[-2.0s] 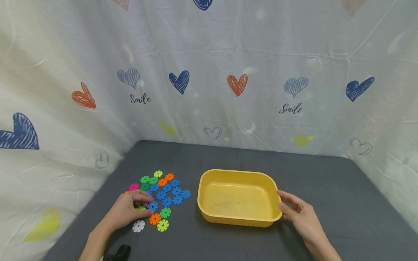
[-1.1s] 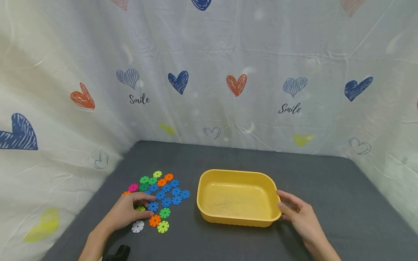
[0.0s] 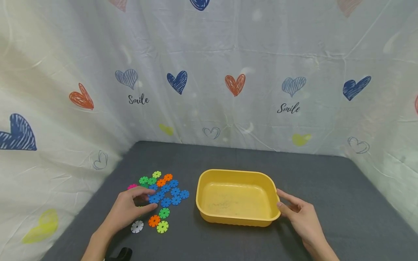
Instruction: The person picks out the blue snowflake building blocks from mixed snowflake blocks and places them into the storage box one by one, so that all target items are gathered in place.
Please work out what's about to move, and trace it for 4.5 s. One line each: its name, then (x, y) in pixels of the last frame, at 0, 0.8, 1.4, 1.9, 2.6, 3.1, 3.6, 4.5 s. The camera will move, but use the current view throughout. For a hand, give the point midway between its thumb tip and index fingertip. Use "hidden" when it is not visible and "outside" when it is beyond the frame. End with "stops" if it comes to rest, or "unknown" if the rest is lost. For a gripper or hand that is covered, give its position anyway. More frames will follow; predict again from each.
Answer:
blue snowflake block: (154, 199) (168, 193) (187, 190) (203, 191) (233, 192) (245, 194) (253, 192) (258, 194)
left hand: (155, 201) (169, 194) (188, 191) (205, 192) (234, 194) (246, 196) (254, 192) (256, 193)

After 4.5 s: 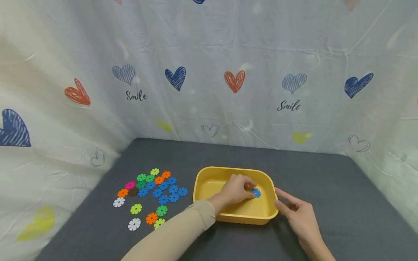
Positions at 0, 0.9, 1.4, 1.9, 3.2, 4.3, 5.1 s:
left hand: (255, 192) (255, 193) (255, 193) (254, 192) (230, 188) (157, 185) (143, 189)

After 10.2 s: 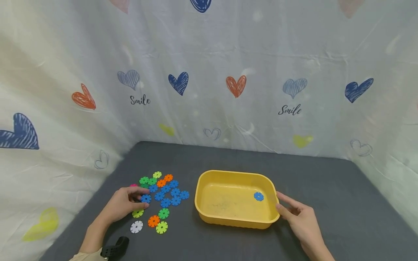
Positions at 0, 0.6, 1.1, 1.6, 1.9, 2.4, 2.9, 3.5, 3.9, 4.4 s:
blue snowflake block: (146, 199) (146, 197) (148, 196) (150, 195) (151, 194) (152, 194) (153, 194) (154, 193) (155, 192) (159, 192)
left hand: (148, 199) (148, 198) (149, 197) (151, 196) (152, 196) (153, 196) (154, 196) (155, 194) (157, 194) (161, 195)

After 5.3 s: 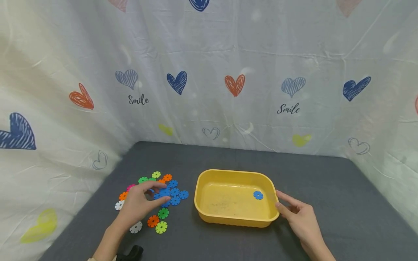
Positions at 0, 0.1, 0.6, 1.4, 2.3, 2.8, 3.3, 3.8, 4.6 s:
blue snowflake block: (165, 193) (165, 193) (167, 192) (171, 193) (178, 195) (182, 197) (186, 197) (192, 199) (213, 187)
left hand: (167, 194) (167, 194) (168, 194) (172, 195) (179, 197) (183, 198) (188, 197) (194, 199) (215, 188)

